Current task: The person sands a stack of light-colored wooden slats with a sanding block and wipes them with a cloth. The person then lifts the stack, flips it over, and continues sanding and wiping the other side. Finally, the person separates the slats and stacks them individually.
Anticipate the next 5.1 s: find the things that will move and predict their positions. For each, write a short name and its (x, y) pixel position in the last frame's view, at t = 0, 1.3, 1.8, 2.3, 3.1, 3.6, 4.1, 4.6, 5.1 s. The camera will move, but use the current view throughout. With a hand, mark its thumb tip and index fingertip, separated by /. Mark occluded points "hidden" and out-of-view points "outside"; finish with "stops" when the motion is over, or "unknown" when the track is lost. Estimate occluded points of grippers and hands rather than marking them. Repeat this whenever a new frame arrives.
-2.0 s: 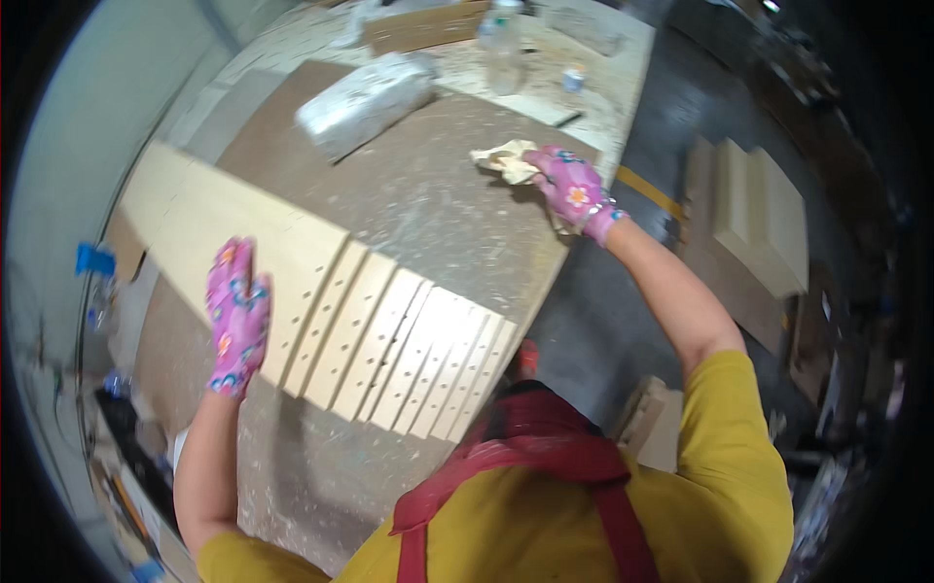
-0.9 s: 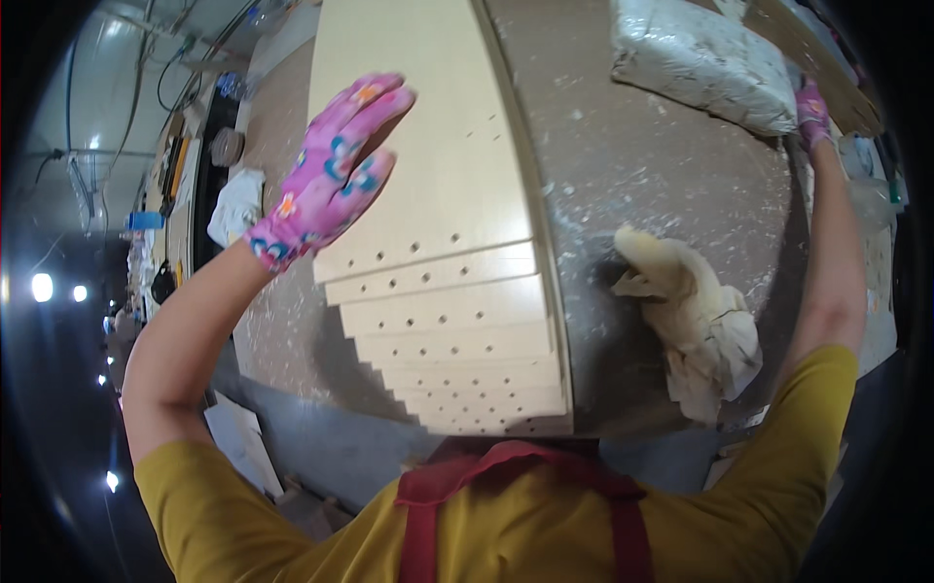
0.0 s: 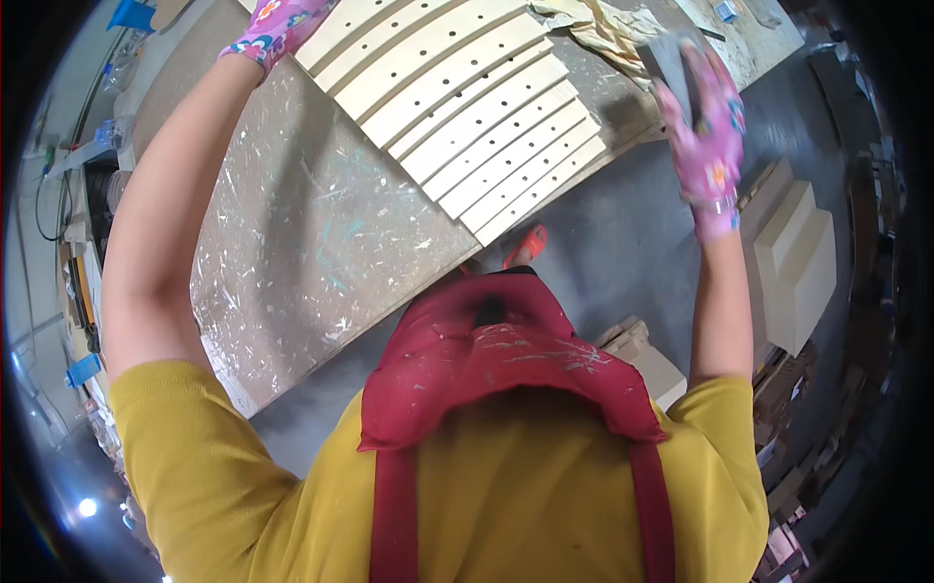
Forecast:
gray sanding block: (671, 73) (548, 187) (569, 172) (583, 141) (563, 132) (545, 123) (526, 122) (510, 104) (540, 85)
right hand: (645, 93)/(679, 47) (535, 211)/(547, 171) (555, 199)/(577, 151) (581, 156)/(595, 114) (551, 150)/(572, 101) (540, 146)/(554, 94) (525, 151)/(531, 96) (507, 125)/(523, 73) (522, 107)/(549, 56)

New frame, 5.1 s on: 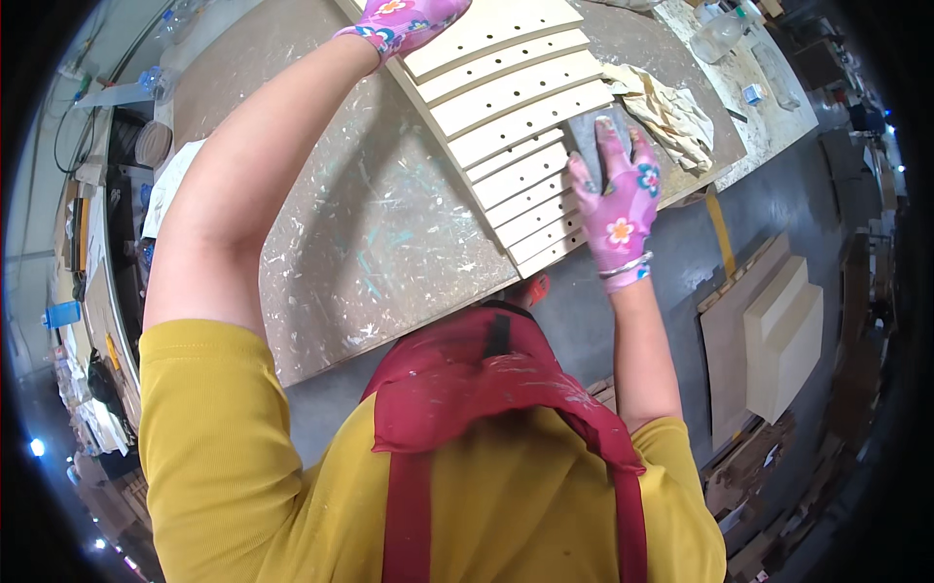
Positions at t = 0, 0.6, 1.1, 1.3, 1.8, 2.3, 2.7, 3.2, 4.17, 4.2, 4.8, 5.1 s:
gray sanding block: (595, 143) (424, 253) (559, 188) (566, 180) (651, 116) (534, 101) (626, 57) (490, 89) (567, 22) (516, 42) (549, 189) (551, 186)
left hand: (460, 1)/outside outside (465, 0)/outside (468, 1)/outside (465, 1)/outside outside outside outside outside outside outside outside
right hand: (577, 159)/(607, 119) (425, 292)/(422, 236) (546, 215)/(566, 163) (549, 208)/(578, 159) (641, 127)/(669, 98) (516, 131)/(540, 77) (614, 61)/(640, 37) (485, 129)/(499, 65) (553, 60)/(570, 18) (514, 77)/(528, 21) (536, 226)/(559, 164) (536, 218)/(557, 169)

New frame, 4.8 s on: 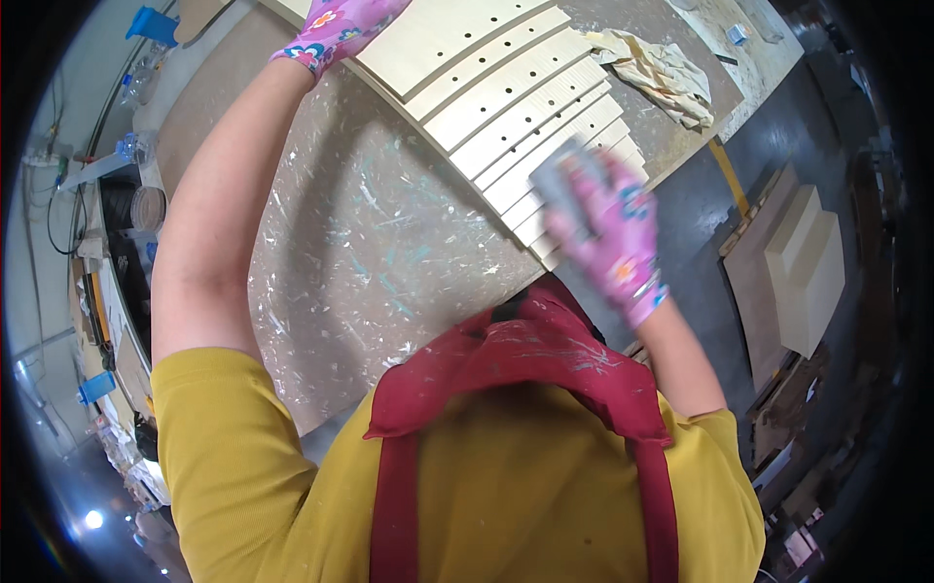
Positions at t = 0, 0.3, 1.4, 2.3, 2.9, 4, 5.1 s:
cream wiping cloth: (657, 73) (657, 73) (657, 73) (657, 73) (657, 73) (657, 73) (615, 1)
gray sanding block: (563, 184) (561, 175) (569, 226) (550, 279) (643, 31) stops
right hand: (554, 220)/(568, 152) (553, 211)/(566, 157) (564, 259)/(563, 215) (555, 311)/(554, 262) (601, 34)/outside (647, 78)/(646, 36) outside

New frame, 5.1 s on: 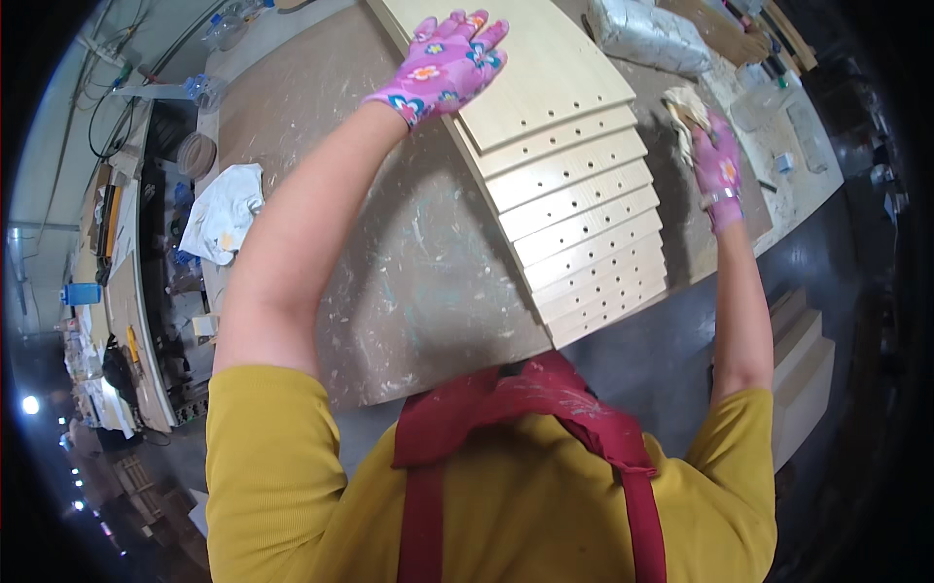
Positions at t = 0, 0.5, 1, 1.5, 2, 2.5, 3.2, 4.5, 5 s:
cream wiping cloth: (684, 117) (603, 145) (707, 209) (685, 225) (616, 214) (635, 256) (693, 251) (679, 150) (679, 150)
left hand: (498, 54)/(499, 19) (495, 54)/(493, 21) (493, 47)/(492, 14) (481, 51)/(479, 22) (484, 43)/(487, 13) (479, 47)/(481, 17) (484, 47)/(489, 16) (468, 52)/(479, 29) (369, 401)/(373, 375)
right hand: (685, 112)/(682, 102) (623, 163)/(614, 132) (712, 204)/(705, 193) (668, 249)/(670, 230) (572, 276)/(571, 257) (604, 300)/(607, 289) (665, 286)/(670, 272) (686, 219)/(685, 209) (350, 298)/(334, 269)

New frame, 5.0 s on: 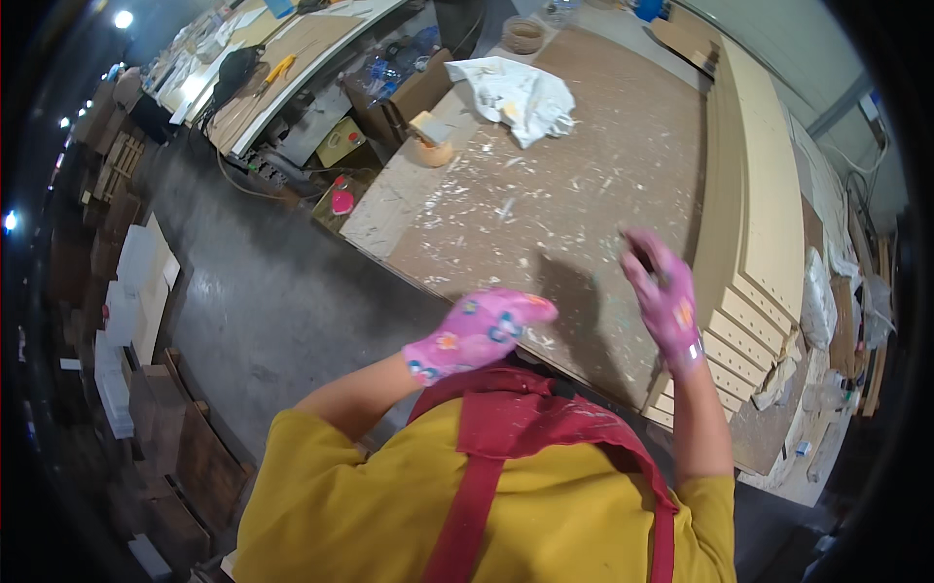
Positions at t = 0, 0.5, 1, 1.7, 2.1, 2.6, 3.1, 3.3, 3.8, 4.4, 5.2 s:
small yellow-stained sponge applicator: (429, 128) (415, 121) (479, 114) (695, 485) (707, 458) (650, 433) (709, 449) (715, 442) (680, 432) (626, 395) (645, 386)
left hand: (521, 328)/(547, 315) (392, 262)/(401, 241) (410, 240)/(423, 225) (786, 265)/(797, 252) (777, 265)/(785, 250) (775, 273)/(787, 257) (778, 273)/(786, 255) (778, 273)/(786, 253) (773, 263)/(784, 250) (775, 274)/(786, 260) (774, 272)/(784, 254)
right hand: (627, 258)/(629, 231) (431, 141)/(445, 104) (513, 121)/(496, 125) (682, 488)/(697, 483) (687, 457)/(709, 454) (625, 438)/(652, 428) (693, 449)/(711, 450) (699, 441)/(720, 441) (655, 435)/(679, 427) (604, 412)/(625, 397) (620, 398)/(642, 382)

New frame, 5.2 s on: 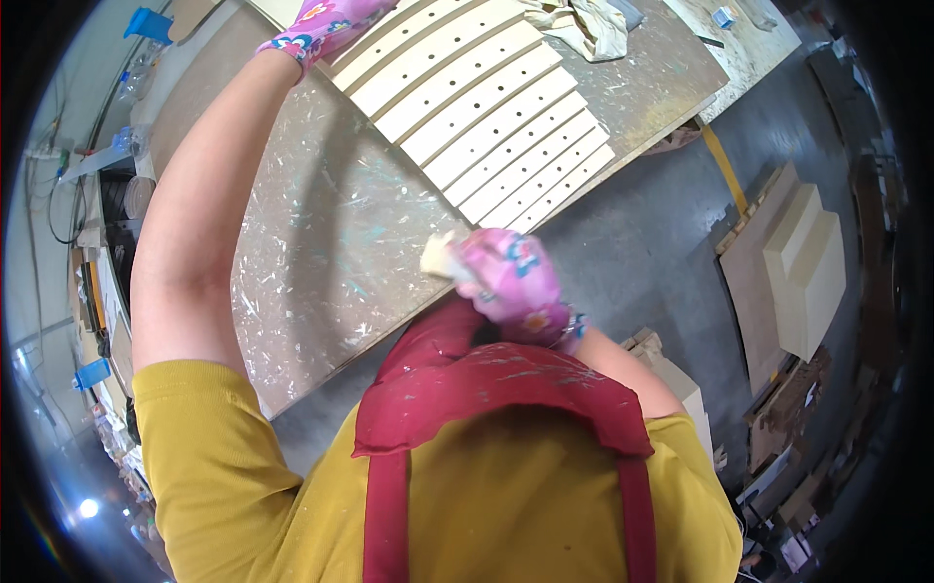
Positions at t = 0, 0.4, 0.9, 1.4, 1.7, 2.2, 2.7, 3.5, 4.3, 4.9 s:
small yellow-stained sponge applicator: (442, 259) (583, 99) (579, 96) (400, 230) (589, 97) (584, 72) (591, 63) (550, 27) outside outside
right hand: (459, 281)/(457, 240) (582, 117)/(602, 81) (573, 115)/(598, 80) (430, 242)/(430, 200) (581, 109)/(607, 76) (586, 94)/(593, 53) (587, 83)/(603, 46) (547, 45)/(570, 15) (520, 6)/outside outside

